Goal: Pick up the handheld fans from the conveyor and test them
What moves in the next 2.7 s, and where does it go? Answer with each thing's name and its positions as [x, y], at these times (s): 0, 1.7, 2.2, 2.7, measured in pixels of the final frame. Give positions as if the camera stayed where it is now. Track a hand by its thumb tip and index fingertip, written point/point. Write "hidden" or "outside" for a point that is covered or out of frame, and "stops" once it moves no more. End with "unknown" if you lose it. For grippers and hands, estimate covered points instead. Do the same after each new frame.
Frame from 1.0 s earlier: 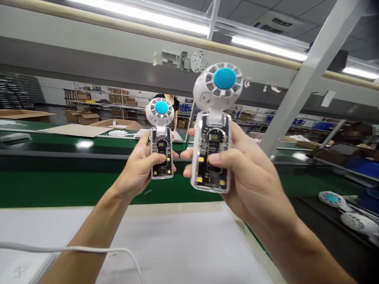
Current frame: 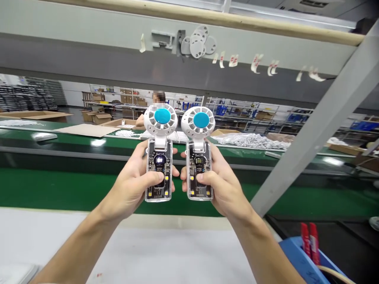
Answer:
white handheld fan with blue center: [160, 154] [157, 172] [119, 163] hidden
white handheld fan with blue center: [199, 154] [210, 183] [203, 171] [199, 164]
left hand: [171, 172]/[164, 145] [174, 166]/[168, 161] [146, 154]/[138, 160] unknown
right hand: [195, 176]/[196, 138] [204, 160]/[198, 153] unknown

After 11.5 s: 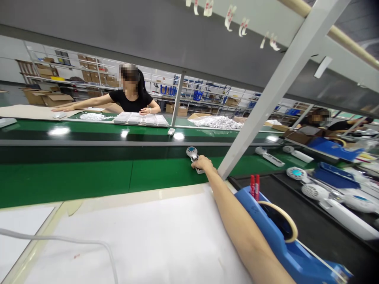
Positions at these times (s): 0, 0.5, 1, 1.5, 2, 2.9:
white handheld fan with blue center: [195, 159] [179, 131] [182, 122] [171, 130] [164, 134] [166, 133]
right hand: [193, 168]/[194, 163] [181, 134]/[175, 130] [178, 140]/[181, 106] [167, 151]/[165, 109] [160, 161]/[158, 115] [160, 157]/[158, 115]

